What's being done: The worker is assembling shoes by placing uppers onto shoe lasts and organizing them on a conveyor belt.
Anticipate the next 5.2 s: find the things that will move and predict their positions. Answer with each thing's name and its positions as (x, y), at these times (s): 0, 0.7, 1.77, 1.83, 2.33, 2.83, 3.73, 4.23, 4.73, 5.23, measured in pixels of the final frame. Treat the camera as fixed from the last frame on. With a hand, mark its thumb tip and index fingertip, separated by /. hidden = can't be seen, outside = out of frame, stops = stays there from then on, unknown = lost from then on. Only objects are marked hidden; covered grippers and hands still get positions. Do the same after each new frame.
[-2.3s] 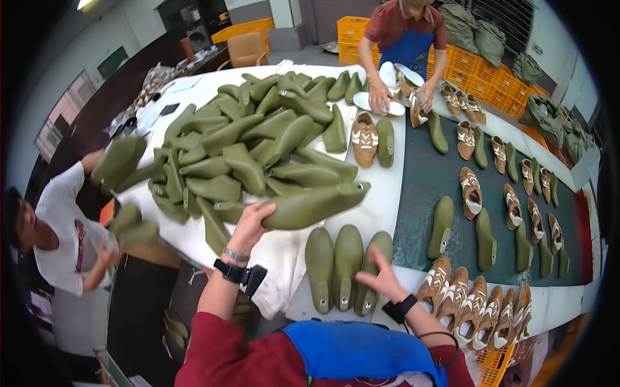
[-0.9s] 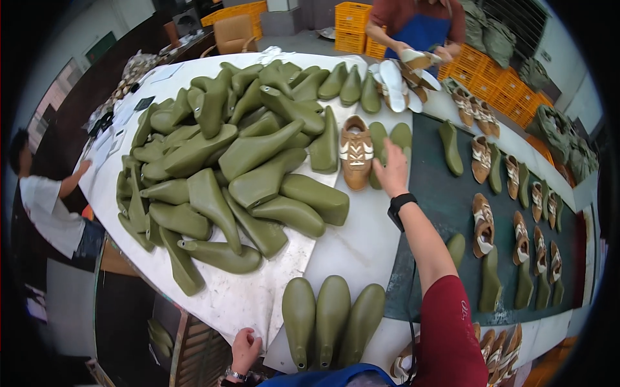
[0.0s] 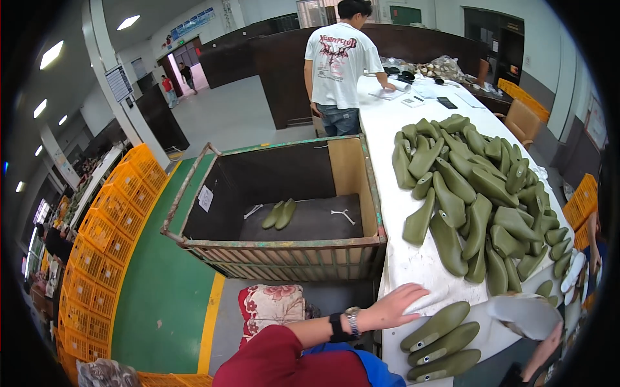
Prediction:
brown and white shoe upper: (524, 316) (487, 344) (515, 376) stops
green shoe last: (454, 247) (454, 247) (454, 247) (454, 247) (454, 247) (454, 247) (454, 247) (454, 247) (453, 246) (437, 294)
left hand: (417, 314)/(427, 291) (462, 343)/(468, 340) (427, 344)/(438, 336) (427, 344)/(438, 336) (427, 343)/(436, 336) (434, 342)/(442, 335) (433, 338)/(441, 335) (434, 347)/(443, 343) (446, 253)/(457, 241) (436, 297)/(431, 285)
right hand: (556, 325)/(555, 320) (450, 375)/(446, 366) outside outside outside outside outside outside (424, 373)/(439, 368) (425, 377)/(437, 373)

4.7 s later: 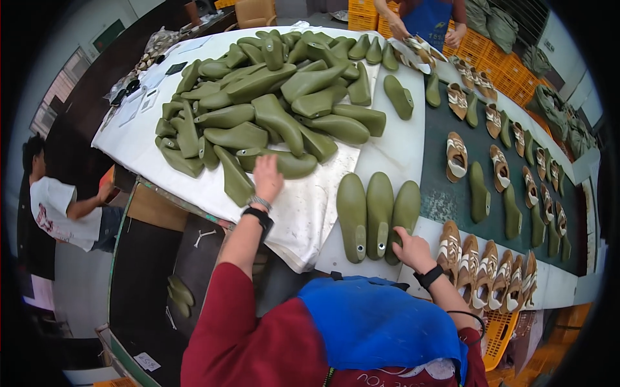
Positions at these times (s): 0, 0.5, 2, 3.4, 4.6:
green shoe last: (277, 163) (315, 201) (327, 210) stops
green shoe last: (233, 177) (233, 177) (306, 213) (299, 198) (299, 198)
green shoe last: (360, 119) (360, 119) (360, 119) (359, 79) (397, 113)
left hand: (280, 173)/(275, 156) (318, 204)/(304, 201) (301, 226)/(285, 200) (305, 230)/(299, 217) (304, 224)/(299, 210)
right hand: (393, 247)/(396, 230) (397, 246)/(400, 233) (398, 174)/(398, 161) (348, 108)/(357, 90) (356, 124)/(362, 117)

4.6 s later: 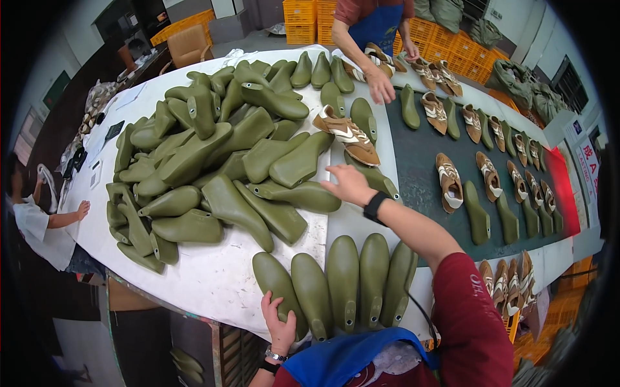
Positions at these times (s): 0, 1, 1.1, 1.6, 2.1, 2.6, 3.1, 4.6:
green shoe last: (300, 160) (333, 169) (340, 171) (359, 195) stops
green shoe last: (297, 195) (297, 195) (297, 195) (296, 189) (309, 201) (330, 187) (320, 188) (320, 188)
brown and white shoe upper: (347, 135) (347, 135) (347, 135) (347, 135) (347, 135) hidden hidden (333, 157)
brown and white shoe upper: hidden hidden hidden hidden (337, 112) (337, 112) (337, 112) (344, 135)
right hand: (324, 183)/(330, 169) (320, 168)/(341, 151) (325, 175)/(341, 151) (318, 209)/(328, 191) (320, 218)/(327, 218) (322, 161)/(313, 140) (296, 230)/(290, 209) (338, 159)/(356, 124)

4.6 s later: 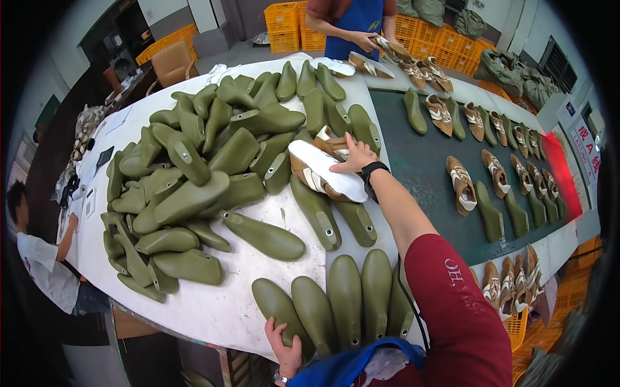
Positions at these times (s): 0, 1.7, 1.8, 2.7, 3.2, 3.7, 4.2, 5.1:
green shoe last: (385, 189) (385, 189) (385, 189) (385, 189) (385, 189) (385, 189) (395, 195) (489, 234)
brown and white shoe upper: (327, 171) (482, 340) (484, 339) (463, 320) stops
brown and white shoe upper: (336, 147) (480, 317) (481, 317) (445, 310) stops
left hand: (297, 338)/(286, 327) (456, 324)/(453, 300) (461, 324)/(457, 302) (424, 341)/(426, 315) (309, 322)/(293, 306) (296, 325)/(285, 318) (292, 333)/(286, 327) (285, 330)/(279, 324)
right hand: (332, 173)/(348, 133) (488, 327)/(491, 326) (491, 326)/(494, 325) (487, 308)/(484, 297) (443, 291)/(434, 276) (405, 260)/(403, 244) (401, 210)/(393, 190) (458, 277)/(457, 274)

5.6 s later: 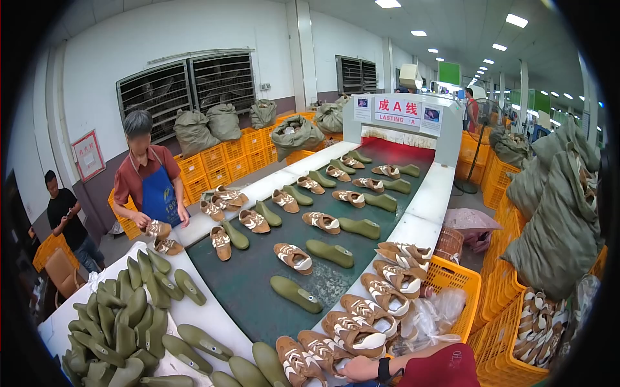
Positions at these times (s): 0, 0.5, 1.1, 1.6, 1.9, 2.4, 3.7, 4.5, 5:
brown and white shoe upper: (327, 352) (340, 337) (270, 294) (264, 273) stops
pair of brown and white shoe uppers: hidden hidden hidden (140, 264) (140, 264) (140, 264) (307, 342) (328, 353) (314, 355)
left hand: outside outside outside outside outside outside (317, 377)/(304, 372) (318, 365)/(304, 351) (293, 383)/(269, 374)
right hand: (346, 380)/(344, 373) (342, 336)/(344, 337) (276, 299)/(274, 294) (269, 341)/(260, 338) outside outside (327, 383)/(311, 352) (390, 315)/(384, 303) (377, 343)/(371, 319)

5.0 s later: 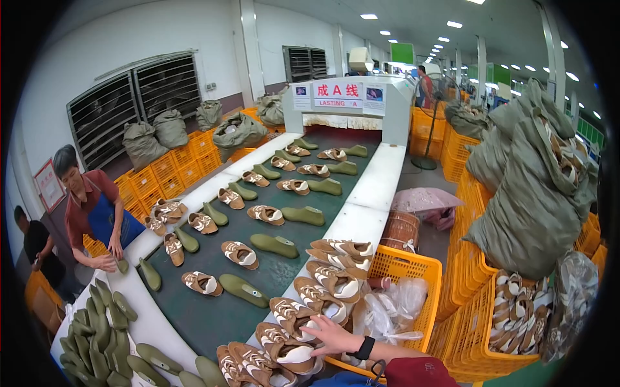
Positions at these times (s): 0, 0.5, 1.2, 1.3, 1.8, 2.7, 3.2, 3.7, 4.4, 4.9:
pair of brown and white shoe uppers: (250, 367) (253, 370) (253, 370) (253, 370) (253, 370) (253, 370) (253, 364) (259, 363) stops
green shoe last: hidden hidden outside outside (197, 369) (188, 333) stops
left hand: outside/(214, 386) outside outside outside outside outside unknown
right hand: (312, 353)/(301, 328) (299, 357)/(287, 336) outside outside (204, 365)/(207, 364) (216, 354)/(214, 355) outside outside outside outside

